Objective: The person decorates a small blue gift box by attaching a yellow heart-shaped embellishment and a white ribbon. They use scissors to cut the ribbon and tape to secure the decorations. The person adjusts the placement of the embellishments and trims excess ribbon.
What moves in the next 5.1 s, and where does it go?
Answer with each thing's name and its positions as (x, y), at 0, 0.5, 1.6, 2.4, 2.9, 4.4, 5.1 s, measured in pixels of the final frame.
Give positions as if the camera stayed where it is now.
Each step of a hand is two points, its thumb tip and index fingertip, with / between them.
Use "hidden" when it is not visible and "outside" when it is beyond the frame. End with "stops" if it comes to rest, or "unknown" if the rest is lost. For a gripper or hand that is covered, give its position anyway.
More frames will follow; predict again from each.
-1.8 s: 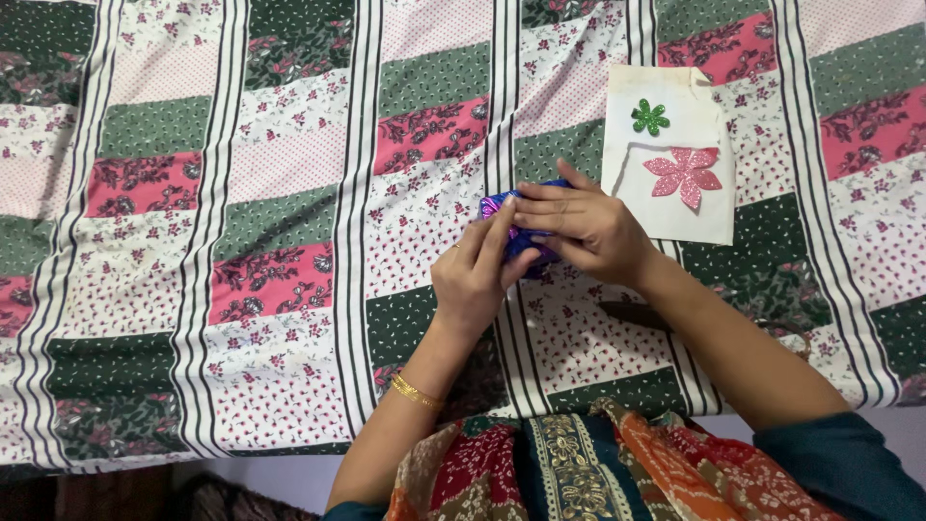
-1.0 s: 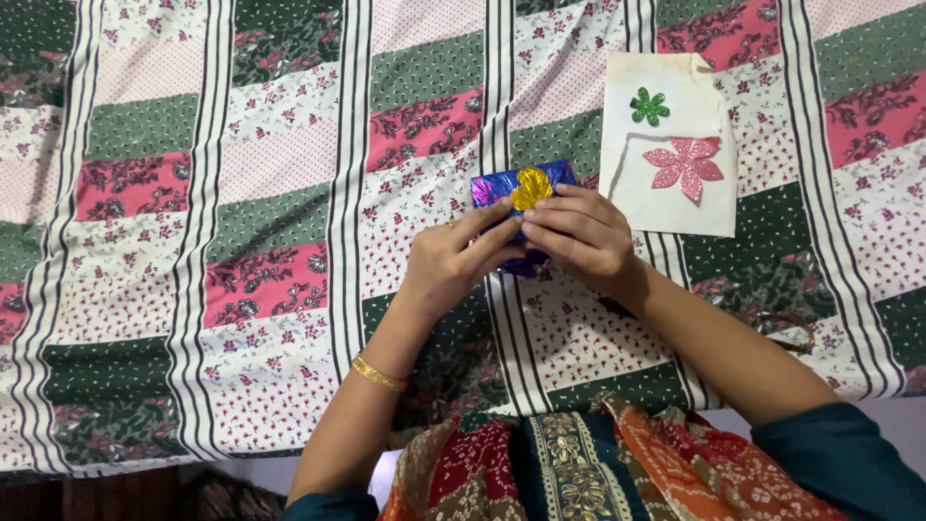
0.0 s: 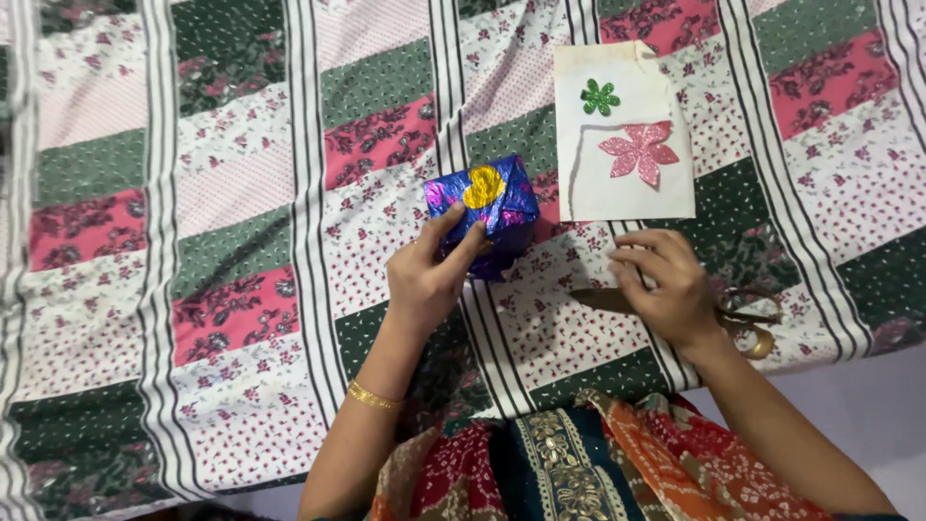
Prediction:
blue foil-wrapped gift box: (483, 213) (482, 212) (467, 217) (466, 205) (472, 213) (471, 184) (471, 184)
large metal scissors: (694, 308) (657, 306) (453, 186) (460, 169) (466, 181) (609, 170) (609, 170)
small roll of patterned tape: hidden hidden hidden hidden hidden (487, 274) (528, 273)
left hand: (470, 245)/(481, 224) (468, 239)/(480, 222) (458, 245)/(481, 228) (481, 260)/(454, 237) (478, 239)/(479, 208) (455, 290)/(403, 234) (546, 288)/(519, 224)
right hand: (613, 264)/(613, 255) (639, 319)/(634, 281) (468, 208)/(446, 176) (490, 208)/(461, 151) (507, 239)/(459, 160) (503, 302)/(514, 275) (564, 281)/(549, 233)

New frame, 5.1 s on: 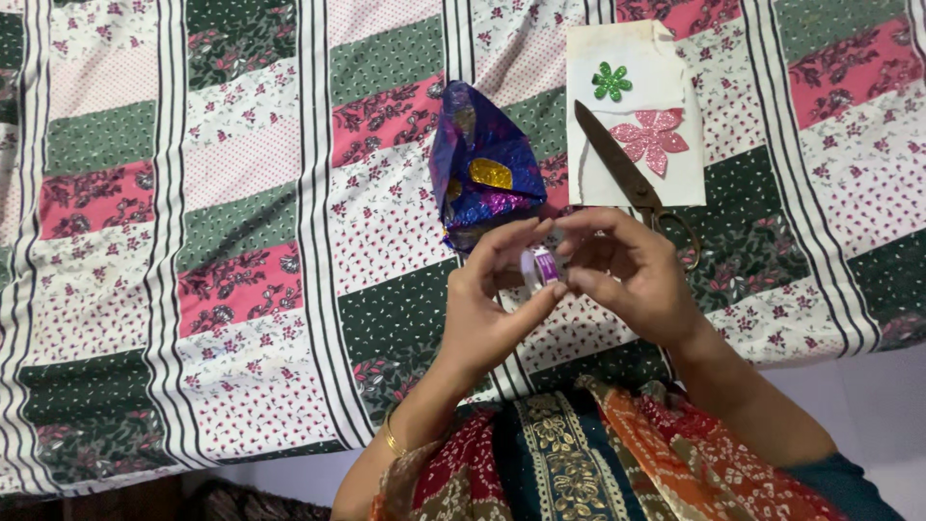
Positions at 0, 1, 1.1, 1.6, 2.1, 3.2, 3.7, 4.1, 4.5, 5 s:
large metal scissors: (637, 185) (637, 185) (637, 185) (637, 185) (637, 185) (668, 324) (675, 318) (681, 261) stops
small roll of patterned tape: (543, 269) (564, 276) (568, 279) (553, 282) (568, 306) (542, 319) (518, 339) (516, 365) (519, 389) (445, 367)
left hand: (560, 286)/(534, 218) (575, 275)/(552, 254) (579, 276)/(552, 247) (569, 282)/(581, 234) (571, 288)/(585, 249) (552, 283)/(568, 237) (542, 298)/(556, 234) (546, 307)/(535, 213) (541, 335)/(550, 238) (476, 280)/(466, 226)
right hand: (579, 280)/(566, 229) (572, 231)/(578, 225) (581, 222)/(585, 218) (586, 218)/(589, 212) (597, 231)/(599, 212) (745, 386)/(728, 383) (712, 368)/(737, 366) (685, 297)/(679, 258) (567, 278)/(565, 249) (654, 180)/(664, 148)

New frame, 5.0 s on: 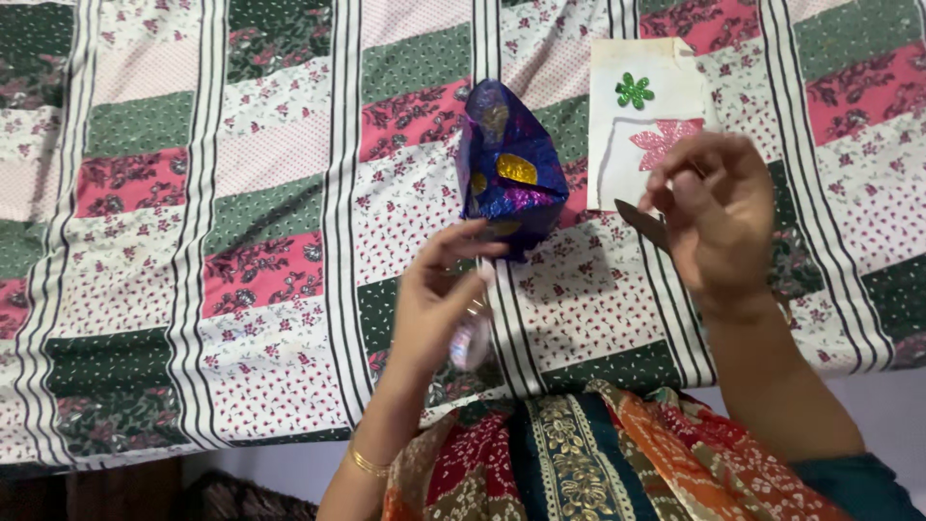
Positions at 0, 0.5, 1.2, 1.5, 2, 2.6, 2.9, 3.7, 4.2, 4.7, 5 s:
blue foil-wrapped gift box: (512, 174) (500, 175) (500, 192) (505, 201) (501, 204) (509, 204) (508, 201) (516, 199) stops
small roll of patterned tape: (469, 343) (428, 241) (428, 241) (428, 241) (428, 241) (428, 241) hidden hidden hidden hidden hidden
left hand: (491, 272)/(484, 219) (449, 171)/(441, 178) (492, 182)/(472, 149) (498, 193)/(482, 162) (476, 195)/(483, 169) (487, 206)/(493, 192) (482, 212)/(498, 183) (490, 206)/(501, 182) stops
right hand: (672, 179)/(683, 149) (528, 155)/(605, 48) (508, 177)/(573, 51) (522, 169)/(580, 41) (512, 198)/(565, 101) (527, 217)/(590, 145) (528, 223)/(594, 112) (520, 237)/(574, 125) (528, 231)/(580, 116) (518, 220)/(559, 107) (521, 221)/(560, 113)

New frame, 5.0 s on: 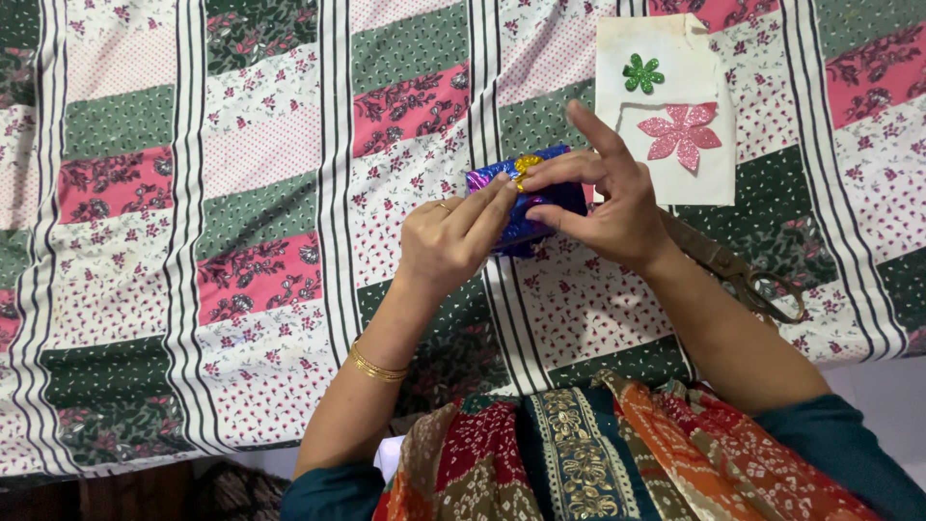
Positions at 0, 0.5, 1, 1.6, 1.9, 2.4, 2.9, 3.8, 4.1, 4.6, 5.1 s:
left hand: (502, 205)/(507, 183) (504, 209)/(511, 190) (510, 220)/(504, 198) (493, 239)/(507, 219) (506, 260)/(505, 222) (505, 242)/(505, 214) (515, 239)/(514, 216) (520, 239)/(511, 219) stops
right hand: (531, 217)/(574, 104) (535, 201)/(588, 110) (533, 206)/(587, 109) (549, 219)/(578, 130) (546, 220)/(578, 129) (531, 232)/(564, 154) (561, 223)/(553, 218) (545, 211)/(541, 211) (541, 222)/(540, 218) stops

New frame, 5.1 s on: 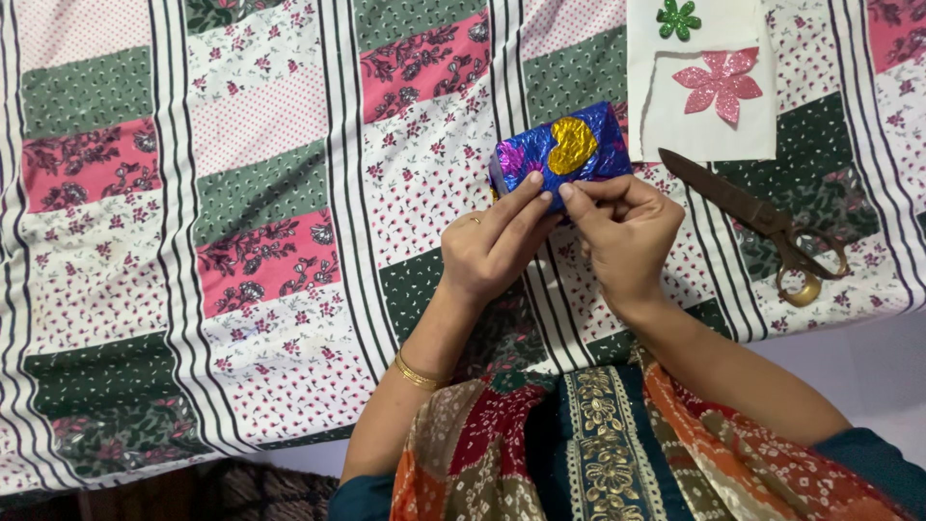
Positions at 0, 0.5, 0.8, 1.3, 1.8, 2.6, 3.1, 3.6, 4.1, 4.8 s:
blue foil-wrapped gift box: (560, 159) (562, 155) (564, 158) (561, 157) (568, 158) (572, 155) (580, 152) (579, 161) (569, 154) (569, 154)
left hand: (551, 211)/(542, 195) (548, 210)/(551, 189) (541, 211)/(548, 192) (540, 211)/(543, 189) (540, 210)/(548, 190) (540, 213)/(548, 194) (537, 206)/(550, 193) (536, 223)/(559, 203) (532, 233)/(515, 220) (587, 264)/(579, 209)
right hand: (570, 189)/(575, 193) (568, 190)/(576, 190) (582, 185)/(591, 189) (602, 186)/(611, 165) (584, 224)/(598, 165) (616, 209)/(601, 167) (655, 179)/(609, 173) (587, 229)/(586, 196) (612, 248)/(609, 205) (619, 257)/(610, 227)

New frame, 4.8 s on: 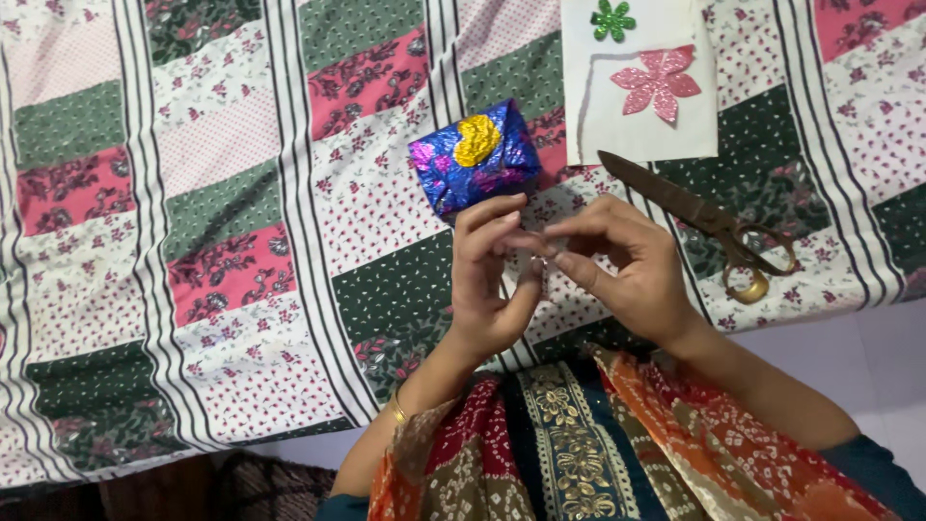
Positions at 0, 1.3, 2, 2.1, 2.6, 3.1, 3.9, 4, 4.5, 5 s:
large metal scissors: (703, 214) (703, 214) (703, 214) (703, 214) (703, 214) (703, 214) (706, 221) (702, 229) (667, 306) (650, 298)
small roll of patterned tape: (532, 271) (537, 260) (526, 245) (531, 254) (568, 261) (542, 266) (535, 273) (538, 269) (537, 246) (539, 241)
left hand: (533, 267)/(512, 214) (530, 251)/(534, 254) (533, 265)/(536, 248) (543, 260)/(544, 249) (566, 266)/(580, 248) (555, 260)/(567, 253) (540, 247)/(546, 250) (548, 242)/(555, 249) (544, 216)/(551, 222) (551, 219)/(558, 227)
right hand: (562, 259)/(554, 230) (614, 160)/(625, 159) (695, 119)/(712, 110) (694, 132)/(761, 82) (580, 248)/(590, 234) (597, 218)/(607, 211) (723, 266)/(742, 225) (738, 282)/(747, 248) (742, 392)/(702, 390) (700, 376)/(659, 355)

